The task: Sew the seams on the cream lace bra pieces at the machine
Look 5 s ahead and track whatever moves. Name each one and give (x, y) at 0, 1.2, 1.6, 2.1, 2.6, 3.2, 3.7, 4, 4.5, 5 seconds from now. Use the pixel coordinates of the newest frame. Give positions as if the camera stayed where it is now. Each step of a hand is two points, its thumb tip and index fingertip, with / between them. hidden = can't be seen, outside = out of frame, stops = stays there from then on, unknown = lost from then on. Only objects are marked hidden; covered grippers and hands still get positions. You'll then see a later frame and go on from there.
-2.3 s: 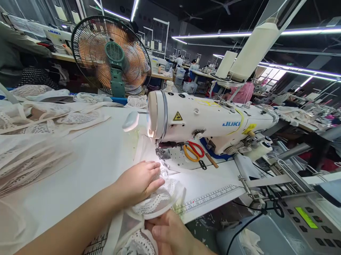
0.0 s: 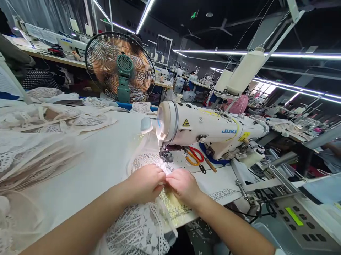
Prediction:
cream lace bra: (141, 205) (138, 196) (137, 191) (137, 184) (141, 183) (146, 186) (149, 186) (149, 185) (150, 183) (151, 181)
right hand: (166, 182)/(166, 185) (165, 177)/(162, 175) (167, 178)/(162, 176) (167, 178)/(162, 174) (171, 172)/(169, 162) (163, 185)/(168, 194) (165, 186)/(166, 194) (165, 184)/(162, 184) (165, 180)/(161, 173) (163, 177)/(160, 168)

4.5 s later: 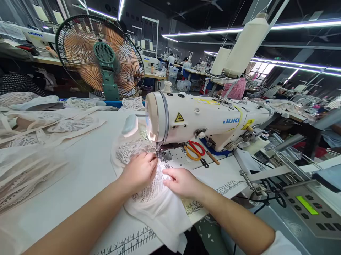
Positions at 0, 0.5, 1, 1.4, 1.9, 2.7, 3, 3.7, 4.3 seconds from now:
cream lace bra: (148, 188) (149, 185) (152, 181) (150, 174) (147, 166) (151, 164) (146, 155) (144, 149) (142, 145)
left hand: (154, 164)/(156, 164) (152, 162)/(153, 162) (150, 194)/(147, 167) (146, 186)/(143, 158) (142, 166)/(139, 147) (148, 164)/(144, 150) (165, 198)/(162, 177) (160, 190)/(163, 176) (163, 193)/(164, 182)
right hand: (164, 183)/(159, 175) (162, 180)/(158, 168) (172, 190)/(167, 191) (170, 180)/(162, 176) (170, 183)/(159, 163) (176, 186)/(170, 182) (183, 203)/(174, 202) (181, 195)/(175, 195) (175, 185)/(170, 182)

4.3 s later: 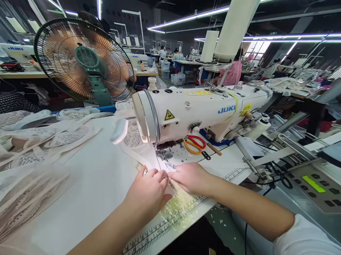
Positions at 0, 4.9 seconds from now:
right hand: (178, 182)/(174, 180) outside

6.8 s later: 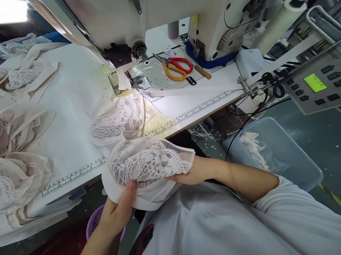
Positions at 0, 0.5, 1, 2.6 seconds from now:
cream lace bra: (133, 150) (139, 175) (115, 157) (152, 159)
left hand: (136, 175)/(131, 159) (59, 171)/(102, 153) unknown
right hand: (164, 178)/(155, 177) (169, 222)/(161, 224) (139, 138)/(147, 138) (188, 131)/(185, 137)

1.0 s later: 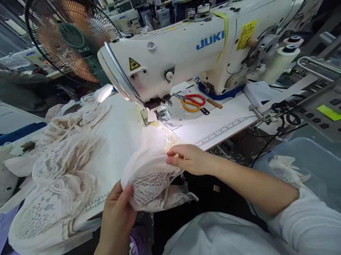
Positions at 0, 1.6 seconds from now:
cream lace bra: (150, 177) (177, 181)
right hand: (168, 161)/(174, 161) (209, 156)/(206, 161)

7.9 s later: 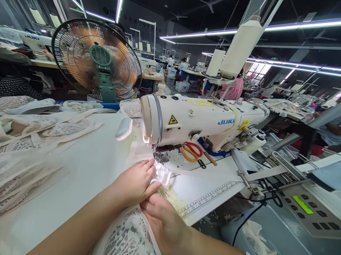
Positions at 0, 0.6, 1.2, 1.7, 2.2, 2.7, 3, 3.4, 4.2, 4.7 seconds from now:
cream lace bra: (137, 211) (131, 213) (135, 212) (135, 207) (133, 200) (133, 197) (132, 196) (126, 200) (138, 196) (138, 193)
left hand: (157, 182)/(155, 168) (141, 183)/(153, 181) (155, 188)/(155, 194) (155, 181)/(156, 184) (148, 174)/(156, 172) (143, 168)/(154, 163) (148, 163)/(148, 157) (152, 191)/(154, 189) (139, 179)/(149, 173) (138, 166)/(142, 168)
right hand: (144, 212)/(128, 194) (167, 180)/(162, 179) (164, 181)/(167, 185) (162, 178)/(160, 179) (162, 179)/(161, 181) (163, 179)/(161, 181) (164, 180)/(160, 180) (161, 200)/(161, 199) (158, 196)/(166, 204) (160, 195)/(169, 203)

